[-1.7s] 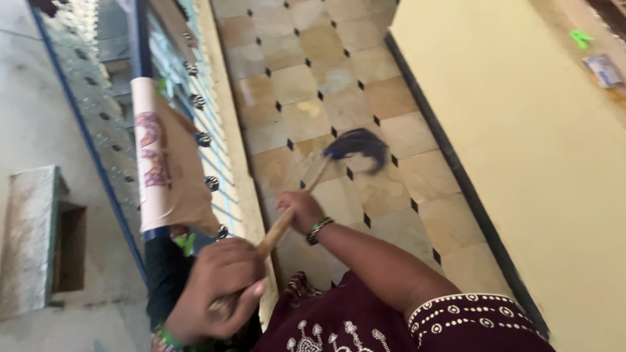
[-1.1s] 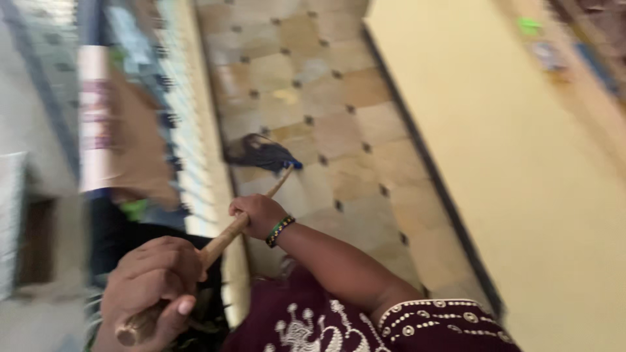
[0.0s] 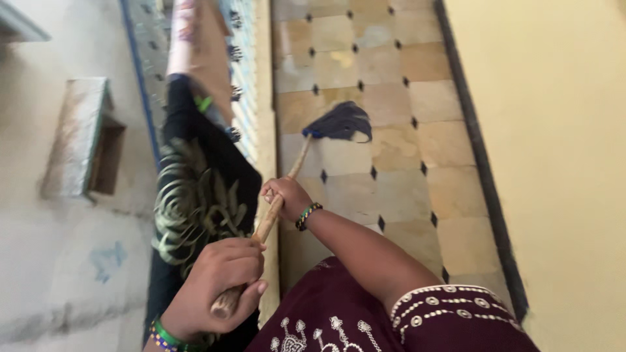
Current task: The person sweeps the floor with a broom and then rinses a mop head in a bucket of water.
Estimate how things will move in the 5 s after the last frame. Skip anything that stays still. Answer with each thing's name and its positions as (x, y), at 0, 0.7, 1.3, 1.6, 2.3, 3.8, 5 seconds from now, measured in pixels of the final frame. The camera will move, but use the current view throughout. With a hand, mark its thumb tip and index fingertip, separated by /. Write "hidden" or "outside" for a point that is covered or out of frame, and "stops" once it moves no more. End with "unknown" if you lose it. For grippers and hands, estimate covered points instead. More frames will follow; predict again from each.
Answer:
wooden-handled mop with dark blue strings: (291, 174) (225, 266) (391, 288) (322, 267) (278, 340) outside outside
left hand: (263, 282)/(249, 281) outside (336, 321)/(343, 319) (240, 338)/(252, 333) outside outside unknown
right hand: (269, 196)/(268, 193) (231, 236)/(229, 233) (399, 268)/(397, 264) (325, 242)/(321, 237) (271, 295)/(268, 290) outside outside

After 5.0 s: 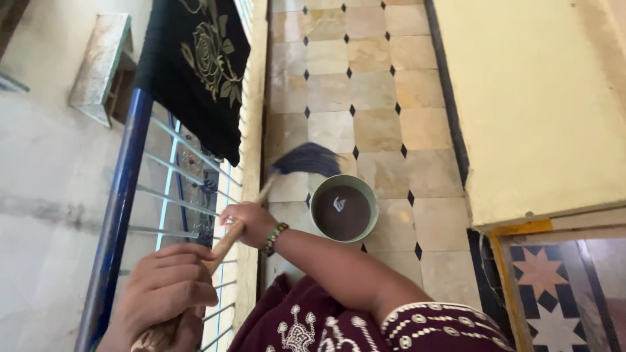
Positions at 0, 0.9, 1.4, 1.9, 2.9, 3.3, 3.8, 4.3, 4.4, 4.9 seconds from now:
wooden-handled mop with dark blue strings: (238, 229) (335, 186) (479, 195) (404, 215) (466, 184) (451, 187) (422, 187) (383, 187) (396, 185) (422, 194)
left hand: (206, 301)/(208, 304) (301, 214)/(306, 203) (348, 182)/(370, 160) (367, 186)/(377, 175) (421, 184)/(433, 180) (352, 207)/(361, 197) (328, 212)/(338, 202) (326, 203)/(337, 191) (323, 207)/(334, 195) (312, 217)/(322, 206)
right hand: (229, 222)/(226, 219) (340, 182)/(338, 175) (572, 168)/(593, 176) unknown

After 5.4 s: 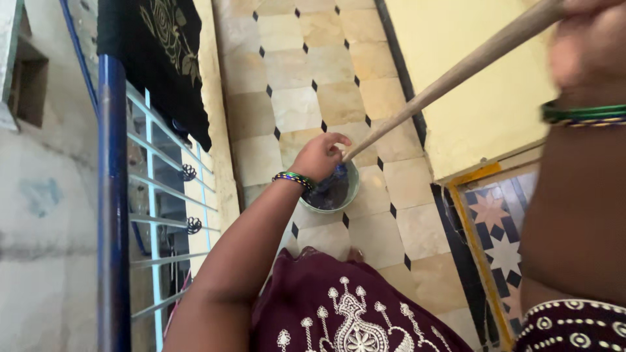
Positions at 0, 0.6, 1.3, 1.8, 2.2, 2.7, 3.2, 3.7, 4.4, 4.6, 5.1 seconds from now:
wooden-handled mop with dark blue strings: (416, 105) (276, 173) (321, 215) (335, 207) (342, 203) (363, 205) (342, 202) (340, 192) (349, 190) (353, 193) (356, 190)
left hand: (340, 155)/(348, 144) (345, 166)/(345, 157) (326, 216)/(322, 219) (323, 189)/(326, 198) (329, 161)/(340, 174) (351, 169)/(349, 171) (333, 182)/(338, 183) (331, 171)/(342, 177) (339, 168)/(349, 168) (347, 169)/(339, 171) (349, 167)/(351, 170)
right hand: (526, 13)/outside (285, 177)/(278, 170) (336, 201)/(333, 201) (329, 192)/(328, 197) (339, 211)/(337, 212) (345, 168)/(332, 183) (344, 167)/(338, 166) (344, 172)/(340, 175) (343, 152)/(330, 152) (332, 169)/(332, 164) (333, 169)/(331, 165)

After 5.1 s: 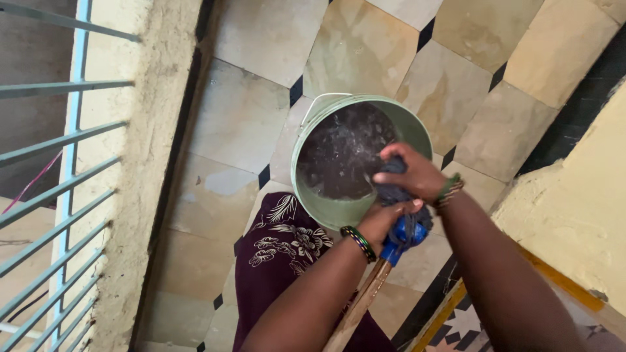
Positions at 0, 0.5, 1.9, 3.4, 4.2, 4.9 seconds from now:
wooden-handled mop with dark blue strings: (391, 252) (387, 263) (392, 235) outside outside outside
left hand: (414, 204)/(410, 195) (412, 210)/(435, 215) (399, 185)/(397, 183) outside outside outside
right hand: (382, 177)/(384, 159) (468, 170)/(432, 135) (371, 149)/(373, 152) outside outside unknown

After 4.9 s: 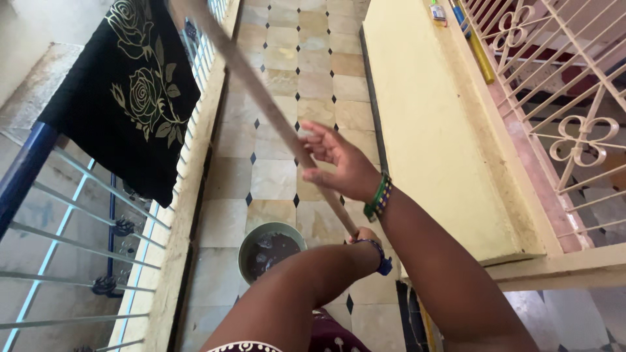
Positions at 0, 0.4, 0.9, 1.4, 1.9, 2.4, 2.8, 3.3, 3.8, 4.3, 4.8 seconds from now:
wooden-handled mop with dark blue strings: (305, 161) (367, 162) (288, 170) (324, 219) (318, 238) (393, 220) (431, 224) (473, 207) (379, 201) (278, 243) (224, 199)
left hand: (361, 263)/(361, 255) (362, 276)/(371, 268) (243, 154)/(234, 124) (123, 213)/(142, 216) (321, 225)/(315, 228) (436, 220)/(438, 216) (505, 238)/(482, 232) (549, 220)/(528, 216) (427, 191)/(418, 186) (235, 238)/(236, 235) (159, 212)/(153, 210)
right hand: (303, 175)/(304, 121) (353, 162)/(355, 150) (350, 223)/(354, 217) (371, 225)/(370, 218) (352, 250)/(345, 238) (363, 225)/(371, 214) (384, 220)/(393, 211) (398, 202)/(406, 195) (357, 213)/(363, 207) (292, 252)/(295, 243) (238, 203)/(237, 201)

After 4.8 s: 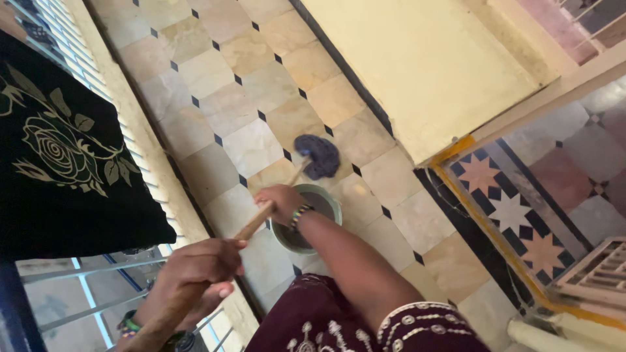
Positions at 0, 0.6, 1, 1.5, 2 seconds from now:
wooden-handled mop with dark blue strings: (262, 215) (263, 225) (166, 289) (282, 193) (242, 194)
left hand: (243, 290)/(227, 289) (216, 310)/(195, 301) outside (256, 240)/(249, 240) (232, 265)/(213, 261)
right hand: (263, 203)/(259, 201) (273, 209)/(272, 208) (168, 277)/(161, 278) (294, 191)/(290, 175) (249, 188)/(244, 182)

